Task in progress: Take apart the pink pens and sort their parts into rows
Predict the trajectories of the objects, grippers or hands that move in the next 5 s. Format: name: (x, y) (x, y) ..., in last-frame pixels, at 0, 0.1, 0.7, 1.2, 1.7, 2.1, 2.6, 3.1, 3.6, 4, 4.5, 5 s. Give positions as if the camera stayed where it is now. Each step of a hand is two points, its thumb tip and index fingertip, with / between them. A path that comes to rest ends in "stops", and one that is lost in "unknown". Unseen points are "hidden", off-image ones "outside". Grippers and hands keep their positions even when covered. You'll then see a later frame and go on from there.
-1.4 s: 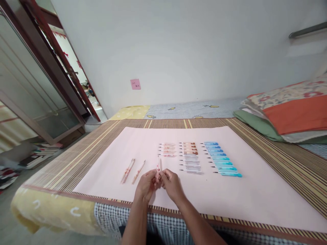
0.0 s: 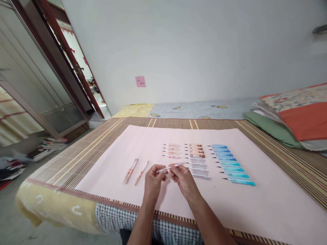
pink pen (clear barrel): (175, 166) (175, 166) (175, 166) (174, 166) (176, 166) (175, 166) (175, 165) (177, 165) (179, 164) (167, 176) (162, 176) (178, 164)
pink patterned pen cap: (162, 173) (162, 173) (164, 180) (162, 181) (162, 180) (162, 180) (161, 180) (158, 180) (157, 179) (159, 181) (162, 185) (165, 188)
thin white pen refill: hidden hidden hidden hidden hidden hidden hidden (164, 168) (163, 165) (153, 160) (153, 159) (166, 165)
left hand: (168, 169)/(165, 168) (168, 169)/(166, 169) (165, 166)/(167, 175) (158, 163)/(164, 172) (159, 163)/(162, 167) (159, 162)/(162, 168) (159, 163)/(161, 171) (158, 164)/(159, 171) (155, 162)/(156, 169) (148, 160)/(151, 165) (146, 159)/(151, 165) (162, 163)/(161, 169)
right hand: (170, 165)/(170, 170) (170, 165)/(171, 171) (171, 164)/(173, 171) (172, 164)/(172, 169) (172, 164)/(172, 169) (171, 163)/(171, 169) (171, 164)/(171, 167) (180, 157)/(171, 164) (178, 162)/(176, 161) (163, 171)/(162, 171) (155, 179)/(157, 179) (174, 159)/(172, 161)

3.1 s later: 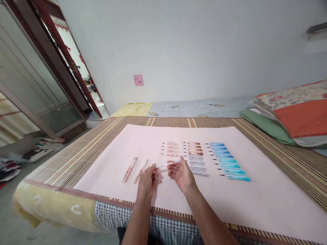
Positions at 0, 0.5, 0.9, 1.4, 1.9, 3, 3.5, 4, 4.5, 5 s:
pink pen (clear barrel): (175, 163) (178, 162) (166, 174) (161, 174) (177, 162) (173, 164) (166, 172) (171, 167) (173, 158) (171, 157)
pink patterned pen cap: (157, 178) (156, 177) (158, 180) (161, 183) (164, 186) (164, 187) (164, 186) (165, 188) (167, 185) (167, 186)
thin white pen refill: (162, 166) (161, 163) (151, 158) (152, 158) (165, 164) (163, 166) (162, 172) (164, 175) (165, 172) (164, 172)
left hand: (157, 163)/(157, 169) (154, 160)/(155, 167) (147, 159)/(150, 163) (145, 158)/(150, 163) (161, 161)/(160, 167) (161, 159)/(161, 166) (159, 160)/(160, 168) (163, 162)/(163, 171) (164, 162)/(164, 165) (163, 164)/(164, 166)
right hand: (178, 156)/(169, 162) (176, 160)/(175, 159) (162, 169)/(161, 169) (154, 177)/(156, 177) (172, 157)/(171, 159) (167, 162)/(169, 165) (163, 172)/(163, 174) (170, 167)/(167, 168) (178, 159)/(176, 159) (177, 160)/(175, 159)

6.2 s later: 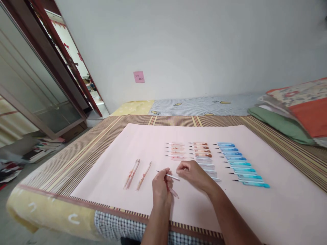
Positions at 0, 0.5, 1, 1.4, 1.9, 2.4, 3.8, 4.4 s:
pink patterned pen cap: (174, 192) (175, 192) (175, 192) (174, 193) (178, 191) (179, 190) (181, 189) (183, 188)
thin white pen refill: (169, 176) (171, 172) (175, 162) stops
left hand: (168, 169)/(169, 170) (169, 167)/(171, 169) (168, 169)/(171, 169) (168, 169)/(171, 169) (173, 166)/(175, 165) (173, 165)/(176, 163) (176, 164)/(178, 163) (177, 164)/(179, 163)
right hand: (178, 172)/(179, 175) (181, 174)/(179, 176) (184, 162)/(182, 165) (184, 160)/(182, 164) (188, 162)/(186, 165) (186, 162)/(185, 165) (188, 163)/(185, 164) (188, 163)/(184, 165)

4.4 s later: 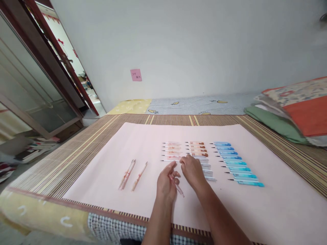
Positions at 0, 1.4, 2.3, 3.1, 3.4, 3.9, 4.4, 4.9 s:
pink patterned pen cap: (178, 189) (165, 182) (167, 182) (169, 166) (173, 164) stops
left hand: (173, 164)/(175, 163) (158, 164)/(157, 158) (159, 163)/(158, 159) (146, 160)/(153, 157) (148, 162)/(154, 161) (152, 164)/(156, 162) (154, 165)/(156, 162) (163, 165)/(166, 163)
right hand: (185, 163)/(180, 164) (188, 162)/(184, 163) (187, 161)/(183, 163) (170, 167)/(175, 172) (180, 165)/(178, 167) (181, 163)/(179, 165) (180, 162)/(179, 166) (177, 162)/(177, 164)

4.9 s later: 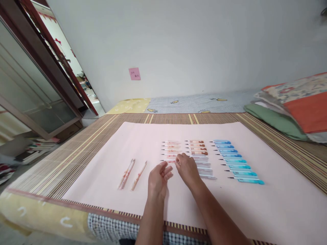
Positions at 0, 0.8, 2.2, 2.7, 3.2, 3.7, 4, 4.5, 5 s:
left hand: (163, 164)/(166, 162) (165, 166)/(165, 159) (166, 167)/(166, 161) (166, 165)/(166, 161) (164, 164)/(166, 160) (155, 163)/(157, 161) (154, 164)/(154, 162) (160, 160)/(154, 173) (179, 169)/(167, 176)
right hand: (177, 161)/(177, 163) (186, 158)/(182, 159) (183, 162)/(183, 162) (182, 162)/(182, 162) (181, 162)/(182, 162) (183, 160)/(182, 160) (182, 161)/(180, 160) (194, 147)/(192, 157) (192, 146)/(191, 157)

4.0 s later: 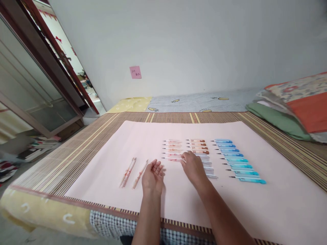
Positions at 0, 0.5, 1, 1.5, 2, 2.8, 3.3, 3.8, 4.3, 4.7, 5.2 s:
pale pink patterned pen: (141, 174) (141, 174) (141, 174) (141, 174) (142, 172) (159, 161) (179, 153) (184, 153) stops
left hand: (155, 163)/(155, 160) (161, 159)/(155, 171) (180, 167)/(168, 175) (143, 162)/(143, 161) (143, 172)/(143, 170) (162, 161)/(158, 157) (169, 157)/(168, 155) (178, 158)/(174, 154) (169, 152)/(175, 160) (168, 152)/(175, 163) (171, 155)/(172, 157)
right hand: (183, 160)/(181, 159) (195, 146)/(193, 156) (194, 145)/(192, 156) (192, 146)/(192, 157) (193, 146)/(192, 157) (168, 161)/(169, 166) (180, 152)/(181, 155) stops

